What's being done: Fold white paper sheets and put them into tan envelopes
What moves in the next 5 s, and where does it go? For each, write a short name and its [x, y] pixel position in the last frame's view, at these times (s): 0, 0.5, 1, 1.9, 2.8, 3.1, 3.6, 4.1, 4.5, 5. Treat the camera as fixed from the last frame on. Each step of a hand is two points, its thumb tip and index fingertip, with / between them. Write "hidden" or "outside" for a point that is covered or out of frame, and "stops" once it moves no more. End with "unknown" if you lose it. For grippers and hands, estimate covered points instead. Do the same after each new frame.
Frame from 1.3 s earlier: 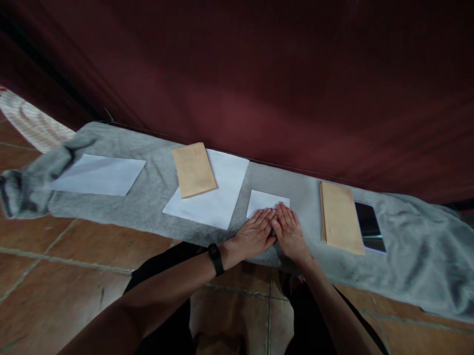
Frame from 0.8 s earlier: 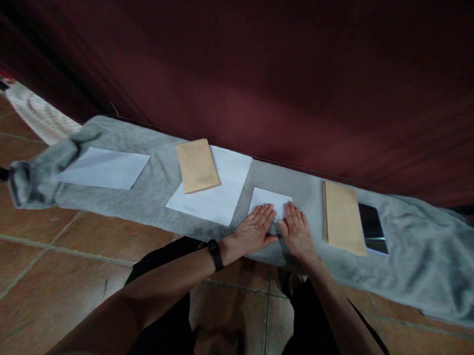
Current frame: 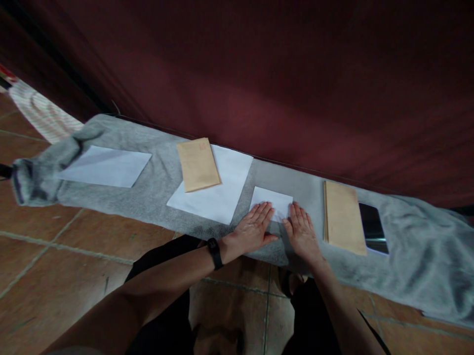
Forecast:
folded white paper: [271, 204] [297, 197] [322, 197] [375, 194] [393, 243] [409, 263] [413, 280] [418, 297] hidden hidden
left hand: [277, 239]/[273, 211] [269, 223]/[273, 205] [266, 212]/[264, 194] [273, 211]/[282, 195] [268, 203]/[262, 187] [268, 204]/[261, 188] [269, 203]/[260, 187] [264, 204]/[261, 190] [266, 221]/[266, 205] [261, 224]/[253, 205]
right hand: [286, 223]/[292, 206] [275, 222]/[277, 204] [276, 220]/[282, 204] [276, 209]/[278, 197] [280, 208]/[289, 196] [281, 208]/[290, 197] [287, 211]/[291, 199] [290, 212]/[293, 198] [272, 221]/[276, 206] [283, 217]/[290, 204]

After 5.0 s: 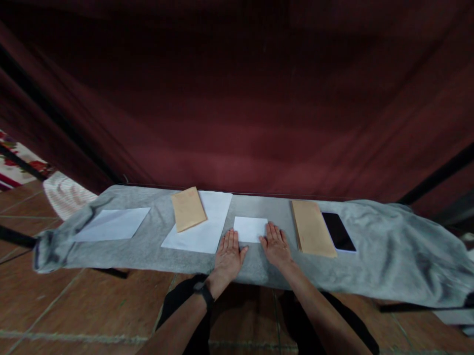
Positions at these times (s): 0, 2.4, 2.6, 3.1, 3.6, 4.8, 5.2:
tan envelope: [314, 228] [232, 234] [233, 235] [238, 235] [242, 234] [243, 239] [248, 236]
left hand: [245, 248]/[236, 233] [245, 247]/[240, 250] [251, 255]/[247, 259] [248, 255]/[249, 216] [248, 258]/[250, 218] [252, 251]/[260, 224] [242, 253]/[248, 219]
right hand: [263, 238]/[267, 226] [251, 234]/[250, 228] [254, 232]/[253, 226] [258, 229]/[255, 225] [262, 229]/[260, 224] [260, 231]/[256, 230] [265, 226]/[261, 227]

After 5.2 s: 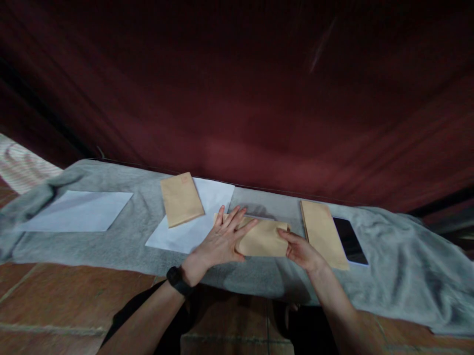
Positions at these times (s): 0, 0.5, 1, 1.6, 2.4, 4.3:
folded white paper: [259, 218] [259, 218] [259, 218] [249, 237] [268, 213] hidden
tan envelope: [250, 237] [245, 238] [209, 208] [200, 211] [221, 217] [242, 223]
left hand: [246, 261]/[256, 222] [243, 256]/[258, 228] [213, 219]/[202, 188] [201, 227]/[200, 192] [219, 232]/[225, 200] [236, 238]/[246, 206]
right hand: [277, 233]/[270, 232] [275, 235]/[266, 235] [257, 226]/[249, 218] [245, 232]/[237, 229] [279, 218]/[278, 217] unknown

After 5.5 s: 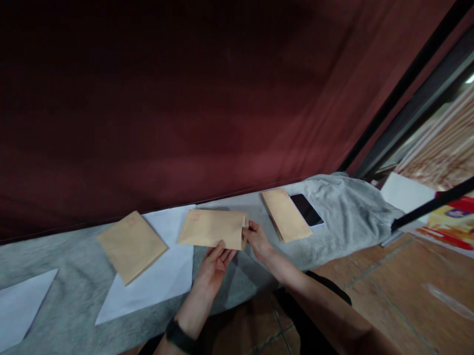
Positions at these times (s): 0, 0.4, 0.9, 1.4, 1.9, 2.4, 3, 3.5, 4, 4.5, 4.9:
tan envelope: [213, 229] [222, 227] [226, 236] [226, 237] [228, 236] [227, 236] [224, 239] stops
left hand: [225, 245]/[221, 242] [222, 239]/[219, 232] [218, 247]/[214, 236] [236, 220]/[238, 209] [240, 242]/[243, 228] [246, 267]/[249, 248] [252, 294]/[250, 261] [254, 306]/[250, 266] [252, 307]/[250, 266] stops
right hand: [238, 229]/[238, 228] [247, 234]/[246, 231] [235, 252]/[228, 238] [240, 249]/[229, 240] [248, 237]/[241, 243] [250, 236]/[244, 242] [236, 242]/[232, 229] [233, 234]/[228, 220] [238, 251]/[230, 236] [240, 263]/[231, 250] [234, 260]/[224, 249]

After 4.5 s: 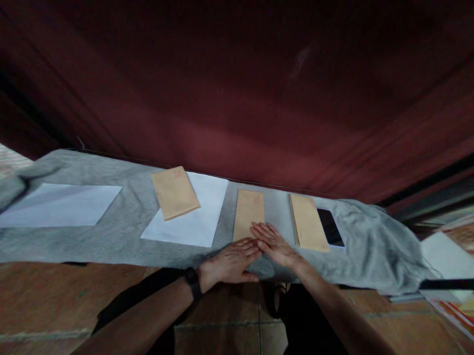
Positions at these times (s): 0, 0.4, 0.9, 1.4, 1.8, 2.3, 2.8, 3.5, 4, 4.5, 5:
tan envelope: [249, 219] [250, 219] [249, 220] [250, 219] [251, 218] [250, 218] [250, 218] [251, 218] [251, 218] [252, 215] [265, 214]
left hand: [258, 283]/[266, 252] [257, 284]/[265, 252] [259, 284]/[267, 253] [257, 283]/[266, 254] [255, 282]/[263, 256] [255, 282]/[265, 256] [246, 234]/[250, 222] [246, 238]/[248, 225] [241, 237]/[244, 223] [248, 233]/[243, 206] [256, 230]/[247, 213]
right hand: [257, 244]/[251, 230] [253, 239]/[246, 226] [244, 210]/[241, 200] [242, 221]/[236, 211] [246, 239]/[237, 228] [252, 225]/[246, 215] [254, 226]/[252, 212] [258, 247]/[252, 237] [251, 253]/[246, 238] [248, 249]/[250, 233] [271, 233]/[263, 239]

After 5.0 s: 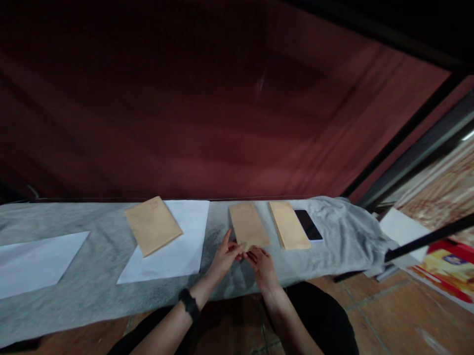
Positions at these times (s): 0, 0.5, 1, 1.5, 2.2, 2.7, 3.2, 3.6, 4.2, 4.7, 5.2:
left hand: [242, 244]/[232, 230] [232, 254]/[239, 240] [251, 252]/[253, 239] [254, 219]/[255, 211] [255, 238]/[257, 226] [254, 261]/[262, 248] [258, 277]/[261, 255] [261, 283]/[258, 259] [261, 281]/[261, 257] [262, 285]/[260, 258] [261, 285]/[260, 257]
right hand: [256, 243]/[250, 251] [253, 255]/[247, 250] [245, 271]/[245, 255] [247, 269]/[246, 248] [250, 268]/[244, 257] [260, 264]/[254, 268] [260, 255]/[252, 248] [254, 256]/[248, 245] [246, 230]/[246, 219] [241, 225]/[243, 214] [233, 224]/[234, 213]

